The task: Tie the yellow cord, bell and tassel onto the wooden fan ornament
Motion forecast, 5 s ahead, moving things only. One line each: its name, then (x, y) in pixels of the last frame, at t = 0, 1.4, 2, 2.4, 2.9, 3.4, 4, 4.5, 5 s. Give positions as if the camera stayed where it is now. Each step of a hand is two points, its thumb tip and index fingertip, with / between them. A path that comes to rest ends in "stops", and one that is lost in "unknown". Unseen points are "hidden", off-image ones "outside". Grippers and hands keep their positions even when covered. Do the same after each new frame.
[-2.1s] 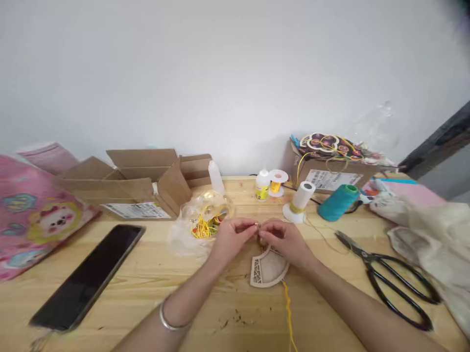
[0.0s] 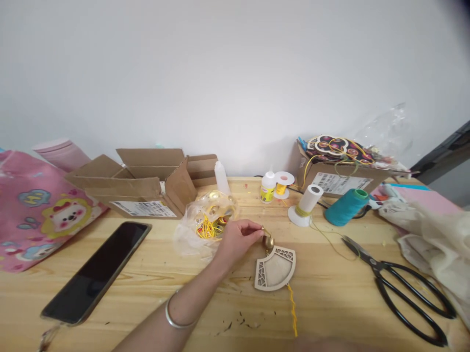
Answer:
left hand: (264, 232)/(263, 229) (265, 232)/(265, 230) (267, 231)/(267, 229) (264, 232)/(266, 229) (267, 233)/(272, 230) (265, 236)/(269, 243) (261, 243)/(266, 238) (267, 247)/(273, 249) (263, 249)/(262, 259)

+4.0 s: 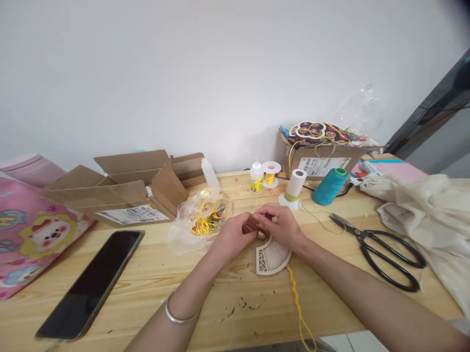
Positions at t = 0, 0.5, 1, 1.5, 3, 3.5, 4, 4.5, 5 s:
left hand: (255, 233)/(259, 227) (260, 235)/(266, 236) (257, 238)/(257, 248) (257, 239)/(263, 245) (267, 244)/(259, 243) (265, 243)/(254, 239) (261, 241)/(255, 241) (261, 233)/(257, 234) (256, 223)/(255, 220)

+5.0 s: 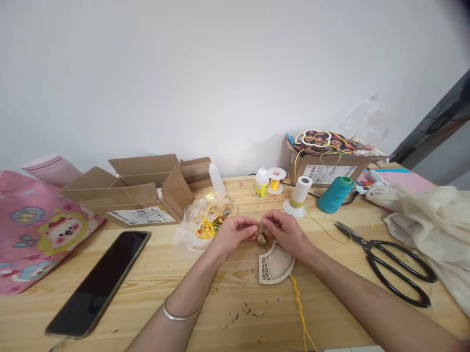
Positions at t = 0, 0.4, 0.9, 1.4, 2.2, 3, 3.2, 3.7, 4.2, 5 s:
wooden fan ornament with yellow cord and bell: (276, 266) (276, 265) (276, 265) (275, 263) (275, 263) (274, 263) (274, 263) (271, 259) (268, 256) (269, 252)
left hand: (262, 228)/(260, 225) (261, 230)/(260, 230) (261, 231)/(260, 229) (259, 230)/(263, 230) (256, 228)/(259, 231) (259, 234)/(262, 233) (258, 232)/(261, 232) (259, 232)/(257, 228) (252, 226)/(264, 219) (255, 224)/(261, 217)
right hand: (263, 220)/(263, 226) (263, 221)/(262, 226) (261, 223)/(260, 225) (261, 227)/(258, 230) (261, 228)/(258, 230) (260, 228)/(258, 231) (260, 230)/(258, 233) (261, 232)/(257, 233) (263, 225)/(258, 225) (260, 220)/(261, 220)

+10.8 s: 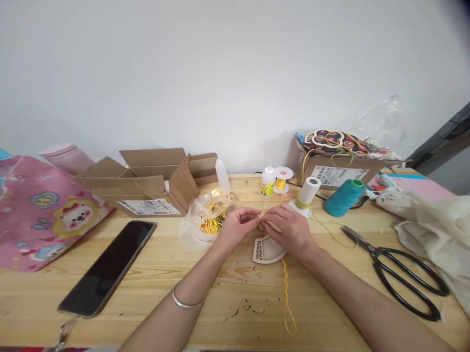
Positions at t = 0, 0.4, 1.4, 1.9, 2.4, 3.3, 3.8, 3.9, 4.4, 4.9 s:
wooden fan ornament with yellow cord and bell: (269, 249) (269, 249) (267, 249) (267, 248) (267, 245) (265, 243) stops
left hand: (263, 220)/(260, 213) (266, 226)/(266, 222) (262, 225)/(264, 224) (261, 224)/(262, 223) (260, 225)/(259, 226) (255, 229)/(260, 227) (262, 225)/(261, 229) (261, 225)/(261, 227) (259, 226)/(260, 229) (259, 229)/(260, 232)
right hand: (265, 220)/(260, 224) (266, 218)/(265, 222) (266, 216)/(267, 220) (265, 215)/(267, 219) (267, 216)/(267, 219) (264, 224)/(266, 229) (264, 228)/(262, 232) (264, 228)/(263, 231) (263, 230)/(262, 234) (264, 225)/(258, 226)

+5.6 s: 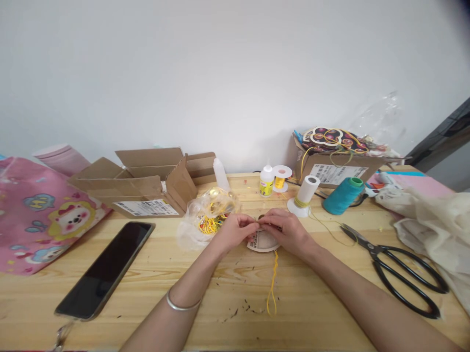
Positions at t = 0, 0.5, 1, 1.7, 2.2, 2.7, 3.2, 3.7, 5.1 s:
left hand: (261, 225)/(260, 231) (261, 224)/(262, 230) (264, 230)/(264, 231) (261, 219)/(260, 224) (259, 223)/(259, 223) (256, 219)/(260, 221) (259, 218)/(262, 220) (260, 218)/(264, 218) (263, 224)/(261, 230)
right hand: (263, 224)/(257, 226) (263, 223)/(260, 223) (263, 225)/(262, 226) (262, 228)/(257, 230) (265, 221)/(261, 222) (263, 219)/(262, 222) (264, 217)/(260, 217) (265, 215)/(262, 212) (266, 221)/(264, 220)

